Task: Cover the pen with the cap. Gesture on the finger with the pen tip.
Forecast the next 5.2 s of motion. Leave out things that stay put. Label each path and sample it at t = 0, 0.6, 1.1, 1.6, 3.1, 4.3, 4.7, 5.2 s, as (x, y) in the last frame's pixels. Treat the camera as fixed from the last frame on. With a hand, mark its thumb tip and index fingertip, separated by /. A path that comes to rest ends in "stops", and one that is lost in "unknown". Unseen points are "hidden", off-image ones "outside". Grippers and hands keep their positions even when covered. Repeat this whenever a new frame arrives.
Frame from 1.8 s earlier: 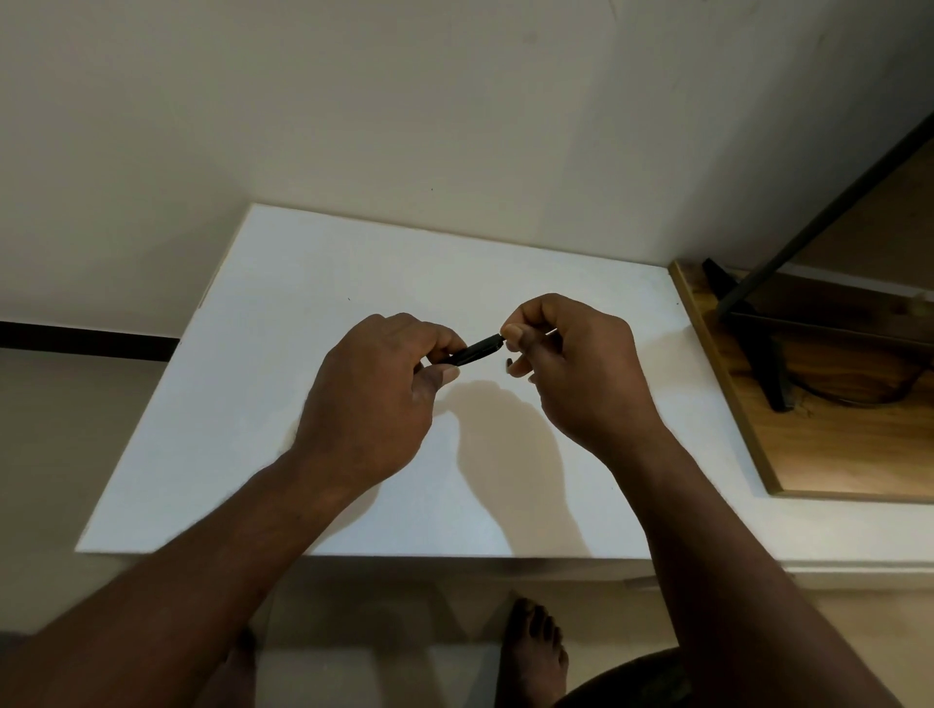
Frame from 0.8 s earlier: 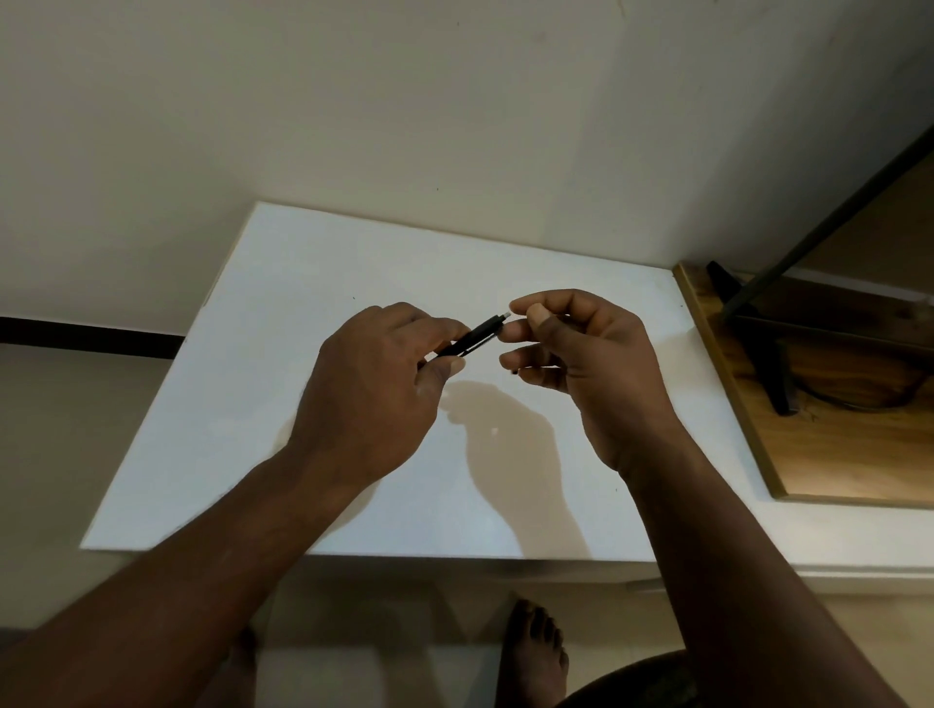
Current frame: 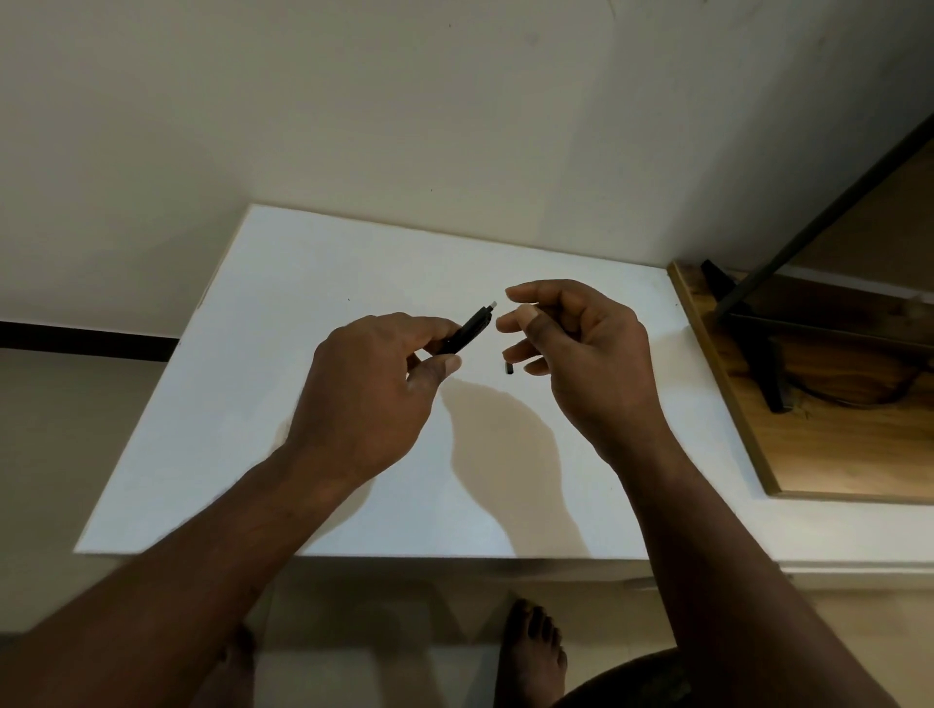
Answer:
black pen: (464, 334) (439, 371) (442, 377) (442, 379) (441, 346) (458, 347) stops
small black pen cap: (509, 368) (516, 376) (503, 388) (488, 401) (492, 332) (495, 325) (492, 332) (488, 339)
left hand: (452, 347)/(458, 320) (457, 362)/(448, 269) (457, 367)/(451, 284) (462, 366)/(448, 275) (437, 365)/(442, 329) (445, 358)/(456, 328) stops
right hand: (538, 312)/(518, 296) (505, 397)/(507, 368) (525, 393)/(510, 388) (518, 389)/(498, 388) (496, 341)/(492, 326) (508, 326)/(502, 320) (505, 334)/(498, 326) (500, 335)/(496, 333)

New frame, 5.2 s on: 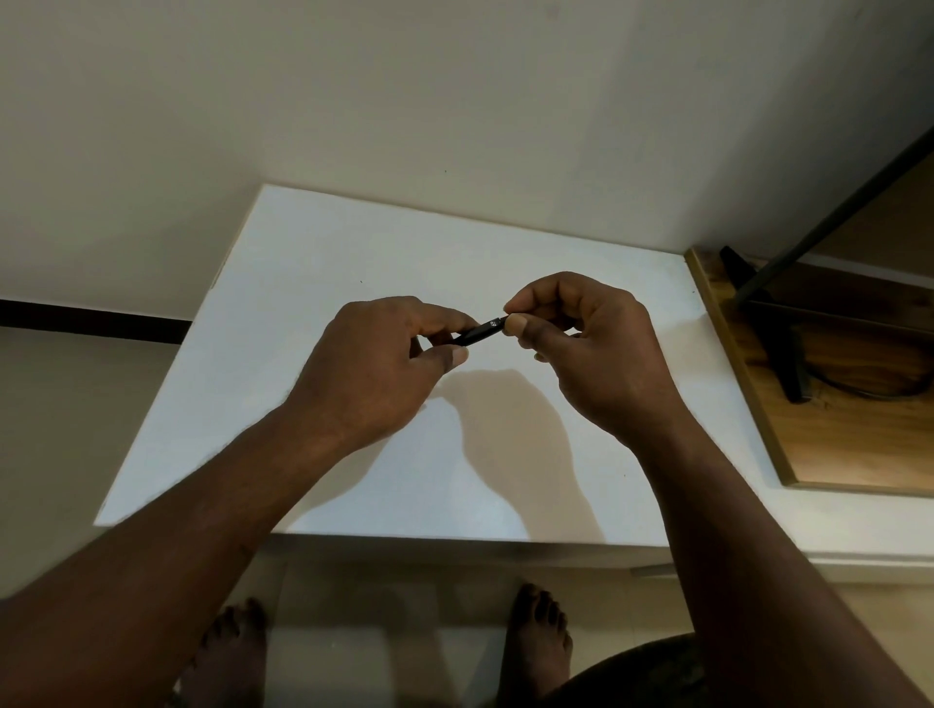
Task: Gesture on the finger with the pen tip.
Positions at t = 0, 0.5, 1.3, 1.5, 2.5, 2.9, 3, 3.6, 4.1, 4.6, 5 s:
black pen: (474, 334) (472, 341) (462, 368) (468, 371) (496, 356) (518, 367) (521, 369) (565, 369) (574, 364) stops
small black pen cap: (504, 321) (502, 332) (505, 300) (516, 303) (533, 295) (566, 296) (569, 297) (642, 304) (664, 301) stops
left hand: (462, 341)/(474, 313) (458, 343)/(475, 321) (478, 342)/(493, 330) (482, 349)/(495, 335) (495, 354)/(503, 355) (516, 376)/(519, 380) (519, 379)/(521, 383) (498, 366)/(513, 380) stops
right hand: (516, 317)/(512, 315) (514, 324)/(512, 336) (523, 294)/(508, 298) (529, 294)/(516, 299) (553, 272)/(517, 299) (579, 278)/(512, 330) (585, 276)/(532, 337) (637, 289)/(613, 343) (648, 289)/(632, 346) (649, 287)/(636, 342) (654, 284)/(633, 341)

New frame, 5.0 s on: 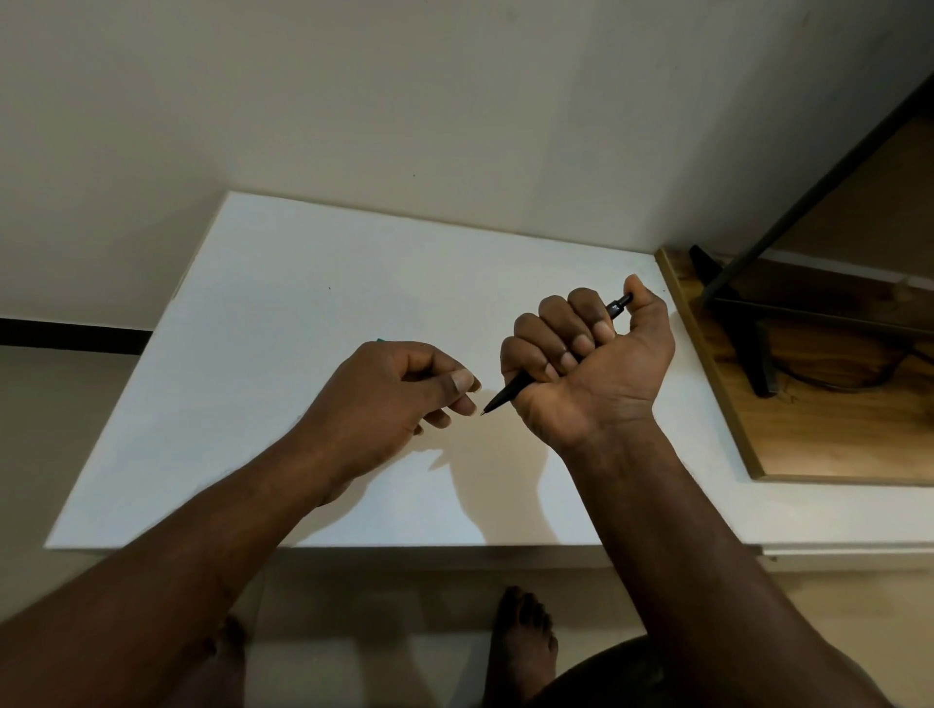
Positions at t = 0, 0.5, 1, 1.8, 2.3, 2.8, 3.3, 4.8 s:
left hand: (464, 368)/(478, 381) (465, 369)/(479, 383) (471, 378)/(488, 394) (476, 392)/(494, 406) (482, 419)/(496, 414) (486, 425)/(496, 415) (487, 426)/(498, 416) (483, 420)/(495, 409)
right hand: (614, 285)/(594, 342) (610, 286)/(601, 340) (619, 283)/(605, 338) (628, 283)/(611, 334) stops

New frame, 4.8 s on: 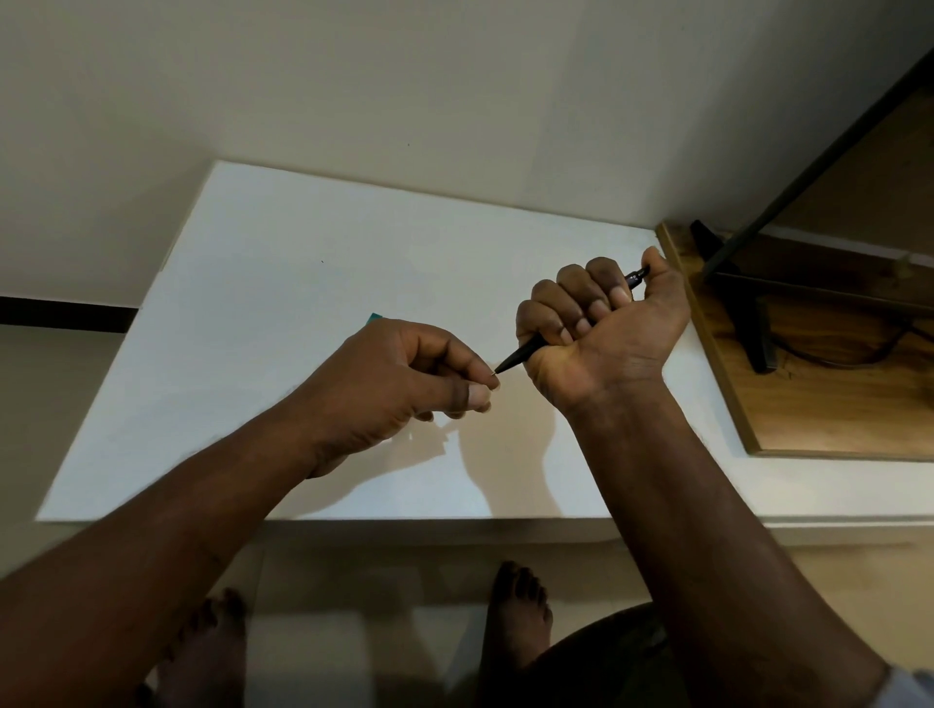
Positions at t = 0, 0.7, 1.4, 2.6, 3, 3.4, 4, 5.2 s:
black pen: (558, 330) (555, 330) (554, 331) (550, 329) (553, 306) (550, 309) (556, 308) (553, 326)
small black pen cap: (642, 273) (638, 274) (638, 272) (640, 257) (617, 233) (609, 239) (611, 243) (642, 264)
right hand: (632, 255)/(612, 304) (624, 257)/(612, 304) (624, 256)/(607, 306) (632, 233)/(610, 301) (608, 202)/(589, 303) (598, 211)/(584, 305) (599, 214)/(582, 304) (632, 243)/(608, 306)

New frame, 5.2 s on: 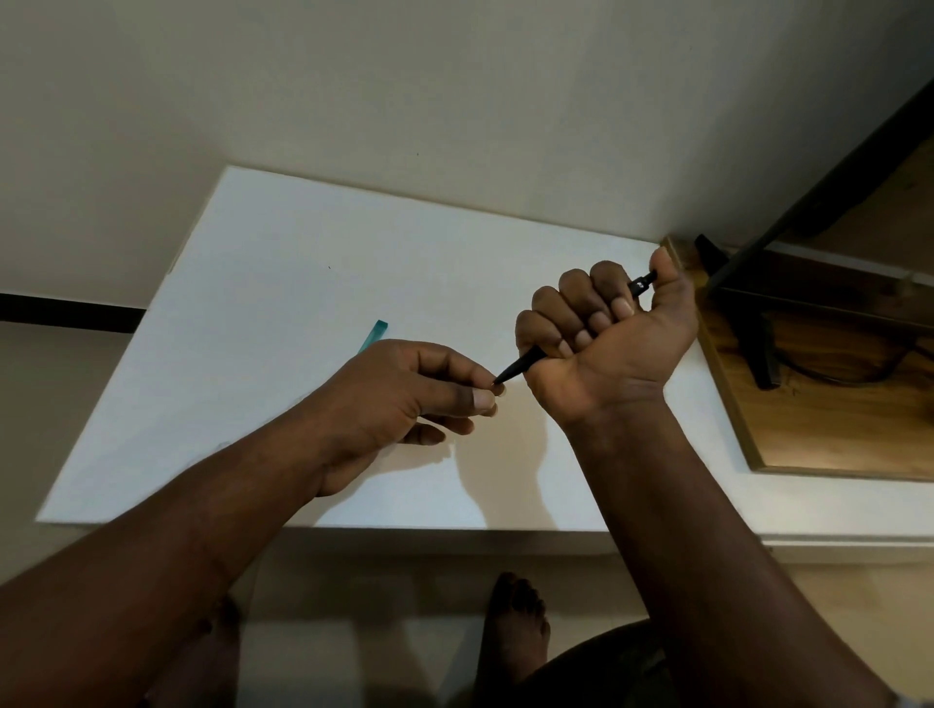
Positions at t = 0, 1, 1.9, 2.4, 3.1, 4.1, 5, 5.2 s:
left hand: (487, 397)/(495, 392) (487, 399)/(494, 394) (490, 395)/(494, 396) (488, 388)/(487, 394) (481, 391)/(492, 396) (481, 402)/(493, 397) (477, 413)/(491, 403) (478, 416)/(494, 403)
right hand: (641, 256)/(616, 318) (640, 265)/(623, 318) (638, 264)/(619, 316) (644, 266)/(620, 315) (636, 269)/(619, 319) (625, 265)/(610, 319) (620, 254)/(609, 318) (634, 253)/(615, 321)

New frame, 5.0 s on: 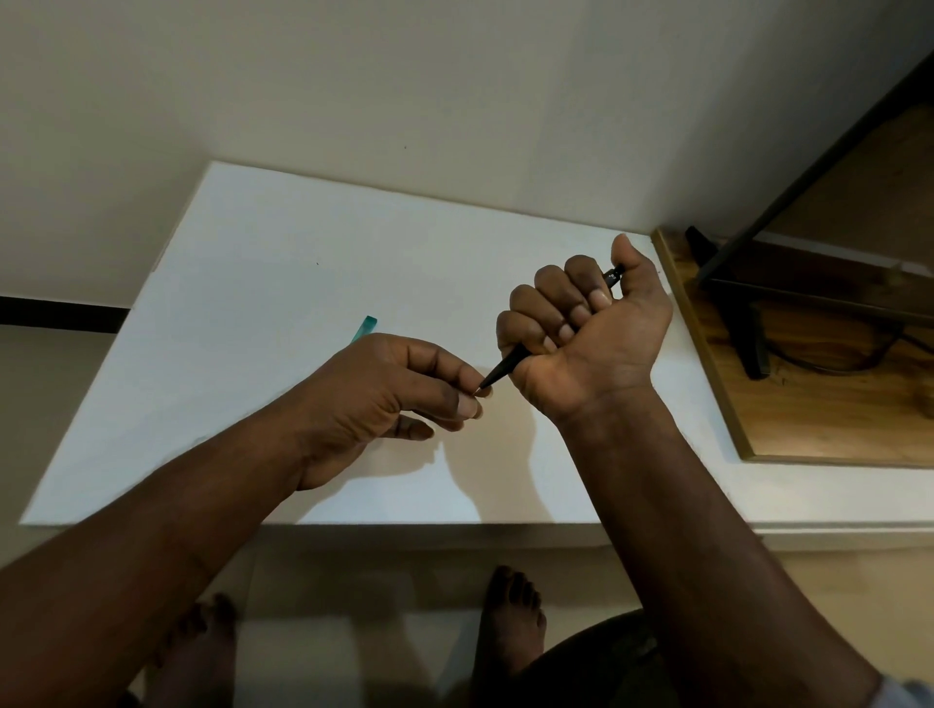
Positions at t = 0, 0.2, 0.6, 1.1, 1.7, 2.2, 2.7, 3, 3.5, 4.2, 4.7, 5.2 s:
small black pen cap: (620, 270) (630, 269) (633, 273) (636, 276) (637, 275) (635, 275) (636, 275) (637, 275) (645, 278) (638, 283) stops
left hand: (466, 408)/(480, 397) (467, 410)/(483, 397) (471, 404)/(482, 395) (469, 404)/(482, 393) (468, 403)/(480, 391) (467, 404)/(479, 391) (475, 390)/(478, 394) (468, 385)/(476, 393) (464, 390)/(472, 388) (465, 402)/(477, 392) stops
right hand: (607, 246)/(596, 310) (621, 245)/(603, 312) (626, 245)/(605, 312) (624, 250)/(605, 311) (627, 249)/(607, 311) (619, 251)/(605, 311) (626, 251)/(605, 312) (646, 246)/(603, 310) (651, 257)/(608, 307) (623, 266)/(611, 312) stops

